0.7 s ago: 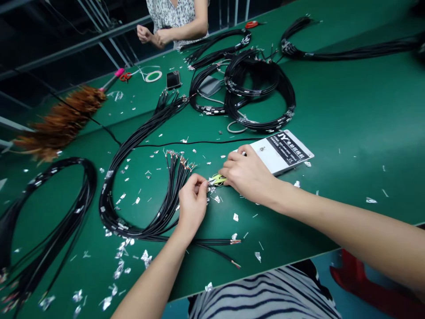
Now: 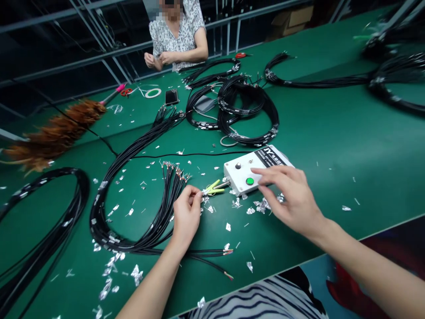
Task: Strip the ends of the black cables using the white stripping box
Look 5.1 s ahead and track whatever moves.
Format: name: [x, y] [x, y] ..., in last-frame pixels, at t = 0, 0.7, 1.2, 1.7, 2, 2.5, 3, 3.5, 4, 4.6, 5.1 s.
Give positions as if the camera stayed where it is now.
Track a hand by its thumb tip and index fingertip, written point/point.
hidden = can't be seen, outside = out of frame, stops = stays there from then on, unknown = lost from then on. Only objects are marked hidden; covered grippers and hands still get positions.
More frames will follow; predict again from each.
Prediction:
bundle of black cables: [99, 206] [99, 206] [91, 213] [92, 215] [93, 216] [93, 210] [98, 205] stops
black cable: [195, 198] [183, 203] [196, 221] [202, 230] [201, 225] [197, 208] [194, 192] stops
black cable: [218, 251] [218, 251] hidden hidden hidden hidden hidden [214, 252] [205, 230] stops
left hand: [202, 192]/[201, 197] [187, 205]/[186, 197] [176, 235]/[178, 235] [179, 247]/[182, 243] [170, 236]/[162, 220] [160, 211]/[156, 199] [196, 234]/[202, 223] [212, 255]/[214, 257] [209, 226]/[216, 228] [207, 228]/[214, 231] [208, 229]/[214, 237]
right hand: [258, 183]/[253, 185] [251, 215]/[244, 217] [226, 264]/[215, 273] [225, 267]/[214, 275] [227, 261]/[218, 273] [226, 260]/[220, 273] [227, 259]/[218, 269] [226, 244]/[219, 240] [224, 249]/[217, 253] [212, 220]/[215, 222] [213, 218]/[214, 227]

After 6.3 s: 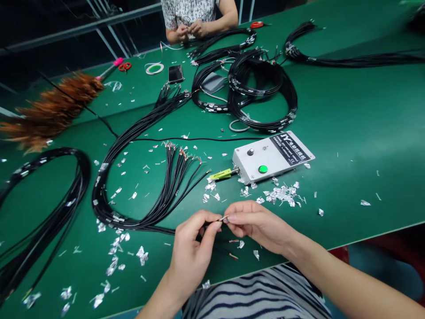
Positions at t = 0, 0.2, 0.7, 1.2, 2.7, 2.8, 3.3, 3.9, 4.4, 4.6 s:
black cable: [215, 222] [213, 222] [215, 217] [210, 212] [200, 182] [200, 181] [202, 181] [202, 181] [195, 182] [197, 183]
left hand: [218, 221]/[223, 228] [217, 221]/[223, 225] [224, 215]/[226, 218] [215, 207]/[216, 212] [208, 179]/[206, 184] [208, 179]/[206, 184] [209, 179]/[208, 184] [208, 179]/[207, 184] [198, 180]/[199, 184] [200, 181]/[200, 185]
right hand: [225, 218]/[226, 224] [222, 220]/[224, 225] [219, 217]/[226, 224] [231, 204]/[229, 208] [226, 169]/[227, 174] [225, 169]/[228, 175] [227, 171]/[227, 174] [271, 184]/[271, 190] [250, 220]/[243, 218] [246, 201]/[239, 199]

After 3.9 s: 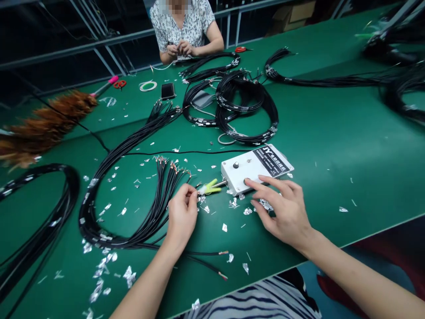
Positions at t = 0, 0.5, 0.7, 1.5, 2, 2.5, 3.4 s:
left hand: [197, 193]/[197, 198] [188, 194]/[189, 198] [190, 195]/[190, 199] [195, 194]/[194, 197] [197, 192]/[198, 196] [198, 192]/[199, 196] [188, 194]/[189, 198]
right hand: [255, 197]/[254, 203] [236, 233]/[229, 231] [231, 214]/[225, 213] [216, 181]/[219, 188] [217, 182]/[218, 187] [216, 184]/[216, 187] [257, 197]/[250, 199]

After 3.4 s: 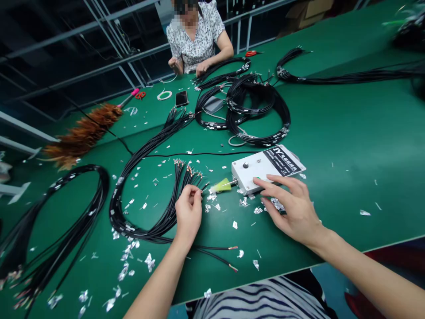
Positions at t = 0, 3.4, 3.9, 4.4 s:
black cable: [198, 192] [188, 192] stops
left hand: [200, 191]/[200, 195] [136, 243]/[137, 239] [140, 240]/[139, 241] [138, 240]/[133, 239]

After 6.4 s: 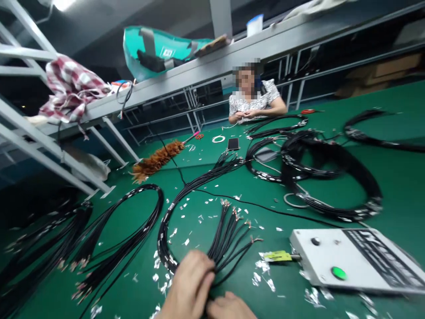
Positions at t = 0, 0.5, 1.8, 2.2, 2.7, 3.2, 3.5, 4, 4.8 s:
bundle of black cables: [163, 230] [165, 230] [174, 219] stops
black cable: outside outside [287, 307] [288, 292] [285, 285] [280, 285] [283, 287] [277, 281] [278, 284]
left hand: [204, 267]/[212, 261] [213, 250]/[213, 234] [278, 305]/[284, 316] [284, 294]/[291, 303] [281, 287]/[289, 300] [279, 291]/[286, 299] [281, 294]/[288, 303] [276, 287]/[283, 281] [283, 281]/[280, 293]

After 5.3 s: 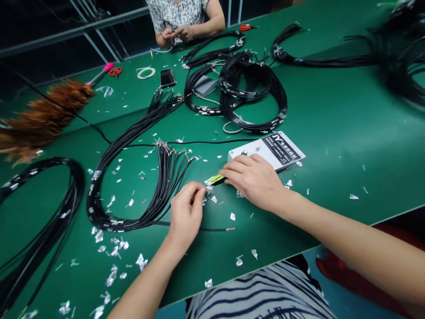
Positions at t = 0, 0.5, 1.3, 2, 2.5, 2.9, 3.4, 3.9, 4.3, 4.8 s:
bundle of black cables: [94, 194] [94, 194] [94, 194] [94, 194] [88, 198] [86, 202] stops
black cable: [199, 191] [198, 188] [199, 186] [196, 187] [187, 169] hidden hidden hidden hidden hidden
black cable: [219, 229] [219, 229] [219, 229] [219, 229] [216, 248] [219, 226] [219, 232] [220, 238] [221, 244] [221, 244]
black cable: hidden hidden hidden hidden hidden [217, 211] [215, 219] [207, 217] [213, 219] [214, 221]
left hand: [205, 190]/[208, 197] [205, 184]/[204, 191] [207, 182]/[206, 187] [201, 183]/[201, 189] [177, 176]/[181, 174] [215, 221]/[218, 215] [217, 220]/[225, 224] [209, 219]/[217, 222] [215, 217]/[222, 226] [213, 219]/[220, 228]
right hand: [224, 178]/[221, 178] [223, 173]/[221, 174] [223, 173]/[223, 176] [267, 184]/[264, 192] [228, 242]/[228, 250] [225, 219]/[226, 219] [231, 209]/[227, 213] [222, 225]/[210, 217] [225, 232]/[226, 239] [223, 224]/[223, 222]

